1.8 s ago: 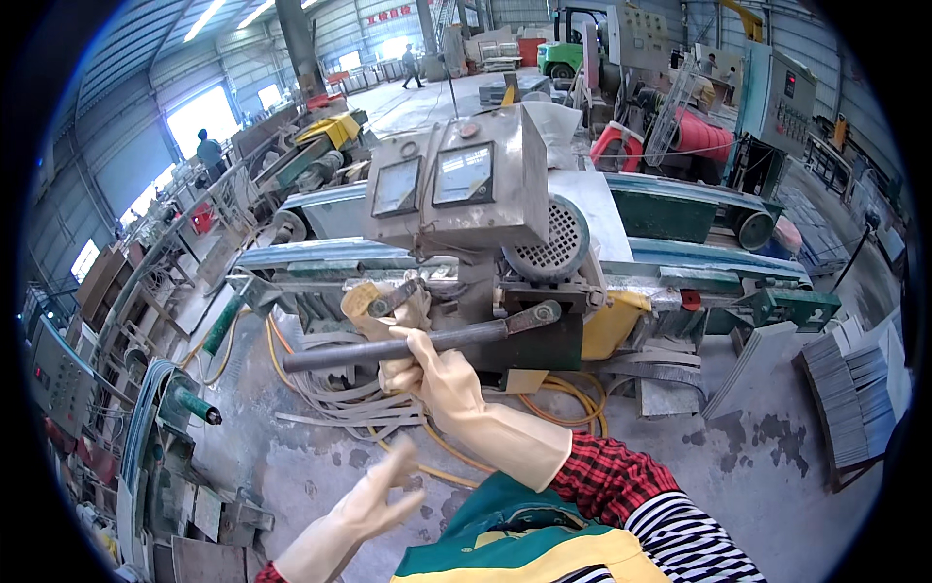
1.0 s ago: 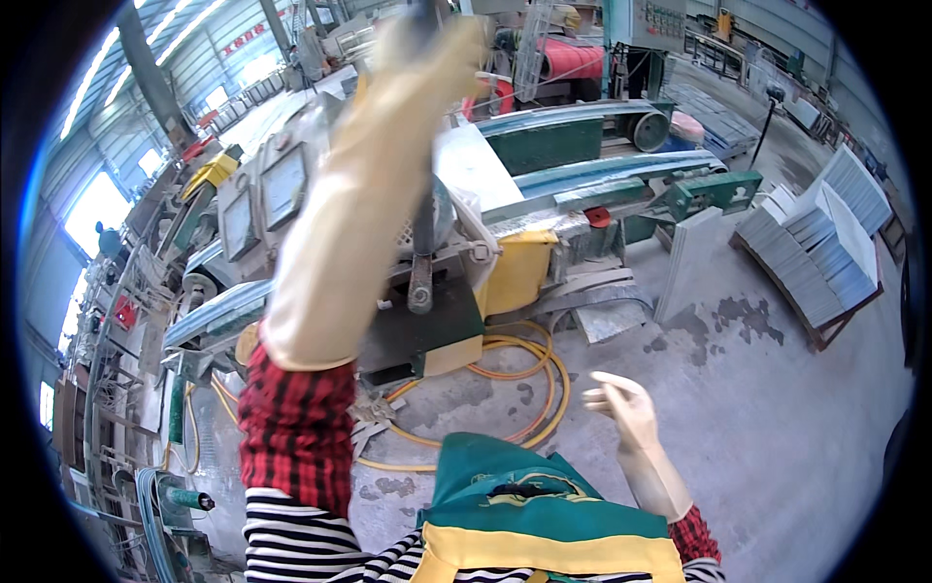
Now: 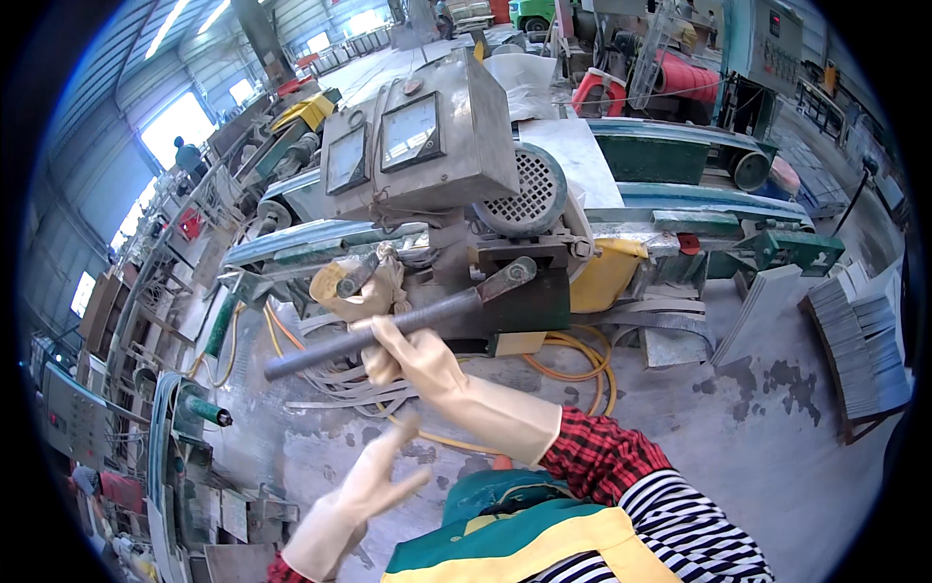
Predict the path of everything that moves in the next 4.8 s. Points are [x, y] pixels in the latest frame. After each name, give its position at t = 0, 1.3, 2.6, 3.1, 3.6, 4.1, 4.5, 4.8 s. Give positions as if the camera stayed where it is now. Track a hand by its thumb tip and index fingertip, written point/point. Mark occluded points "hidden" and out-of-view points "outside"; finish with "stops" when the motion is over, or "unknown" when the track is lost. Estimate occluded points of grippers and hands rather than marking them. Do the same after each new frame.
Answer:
long gray metal pipe: [374, 335] [505, 393] [350, 264] [705, 159] [518, 393] [487, 379] [491, 398] [442, 377]
flat metal crank handle: [507, 280] [508, 296] [512, 275] [500, 284] [489, 293] [512, 290] [519, 297] [512, 291]
left hand: [428, 468]/[419, 415] [484, 460]/[490, 445] [264, 238]/[293, 224] [758, 177]/[726, 170] [526, 441]/[522, 443] [495, 483]/[503, 469] [472, 468]/[484, 461] [379, 436]/[398, 436]
right hand: [379, 323]/[358, 333] [599, 406]/[591, 383] [604, 374]/[593, 366] [702, 459]/[699, 447] [658, 413]/[644, 400] [478, 374]/[484, 372] [484, 379]/[483, 375] [447, 376]/[436, 351]

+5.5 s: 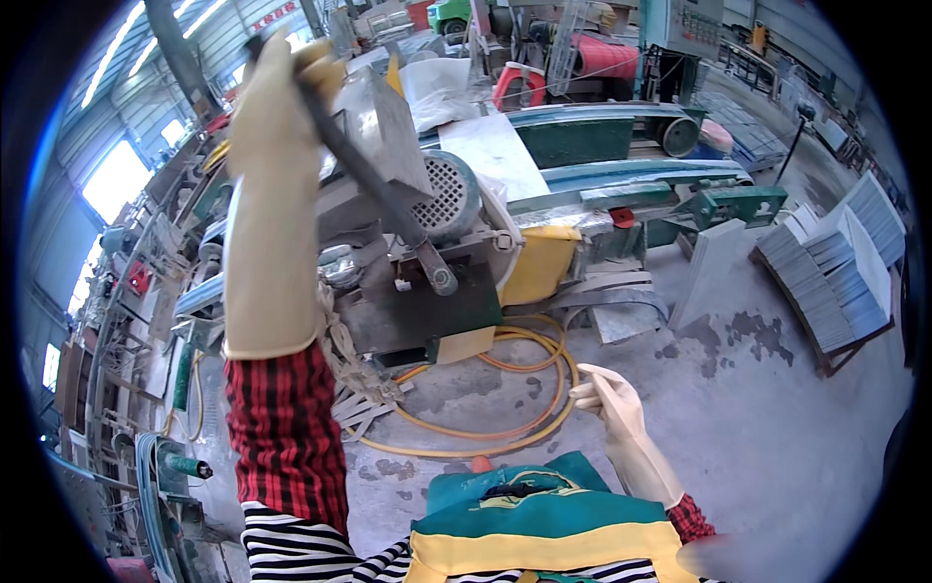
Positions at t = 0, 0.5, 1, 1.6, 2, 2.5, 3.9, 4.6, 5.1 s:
long gray metal pipe: [338, 143] [543, 362] [369, 374] [292, 204] [609, 207] [403, 357] [382, 498] [390, 487] [406, 487]
flat metal crank handle: [434, 267] [448, 292] [443, 283] [437, 273] [438, 280] [439, 293] [418, 232] [458, 252] [476, 252]
left hand: [298, 39]/[312, 47] [593, 417]/[594, 409] [395, 472]/[402, 445] [250, 174]/[263, 156] [656, 217]/[631, 196] [417, 411]/[420, 406] [398, 503]/[407, 498] [403, 494]/[410, 488] [417, 491]/[433, 482]
right hand: [598, 373]/[584, 368] [650, 375]/[626, 374] [356, 373]/[356, 381] [432, 350]/[413, 348] [668, 381]/[650, 370] [431, 384]/[425, 358] [407, 232]/[400, 226] [473, 290]/[456, 260] [455, 249]/[451, 251]

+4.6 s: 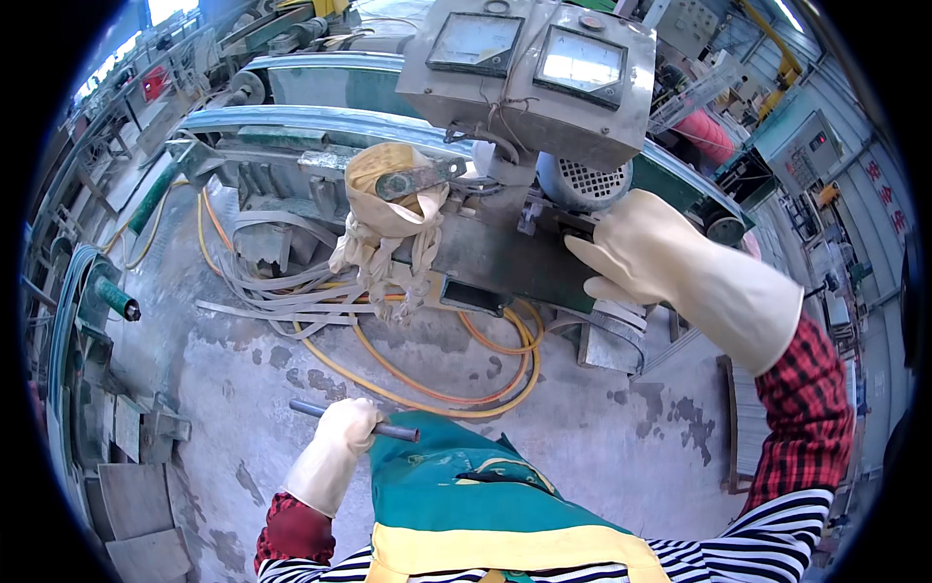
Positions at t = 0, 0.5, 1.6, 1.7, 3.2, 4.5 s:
long gray metal pipe: [354, 420] [369, 424] [378, 406] [375, 404] [362, 389] [377, 409]
flat metal crank handle: [585, 229] [609, 242] [646, 255] [648, 251] [594, 280] [612, 258]
left hand: [367, 432]/[375, 428] [380, 434]/[401, 430] [394, 417]/[400, 412] [391, 416]/[397, 411] [381, 399]/[397, 387] [399, 417]/[406, 409]
right hand: [605, 276]/[602, 240] [622, 234]/[599, 229] [650, 229]/[635, 240] [666, 232]/[666, 228] [593, 293]/[570, 244] [593, 260]/[598, 226]

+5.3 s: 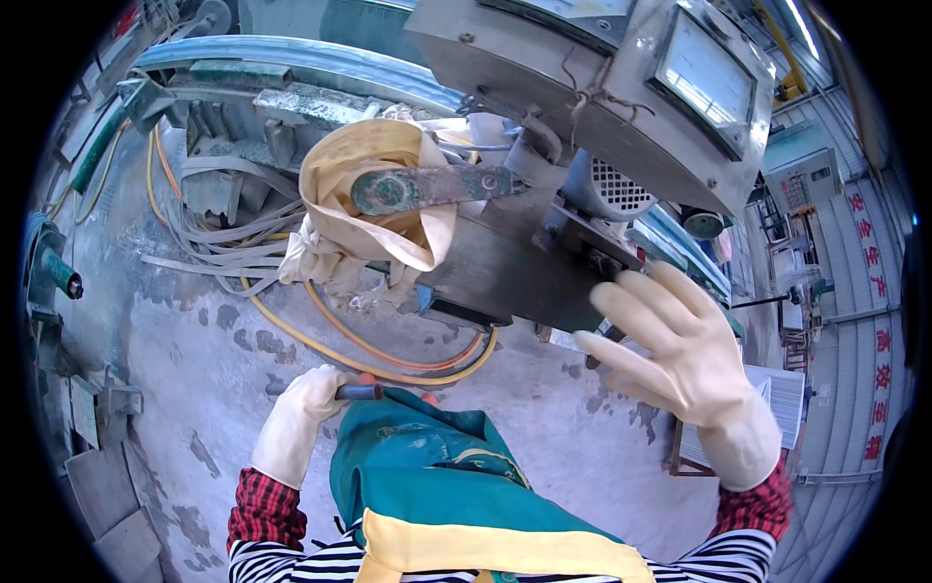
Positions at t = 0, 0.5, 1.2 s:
flat metal crank handle: [619, 299] [605, 279] [635, 298]
right hand: [629, 359]/[602, 316] [597, 343]/[581, 305] [669, 320]/[649, 277]

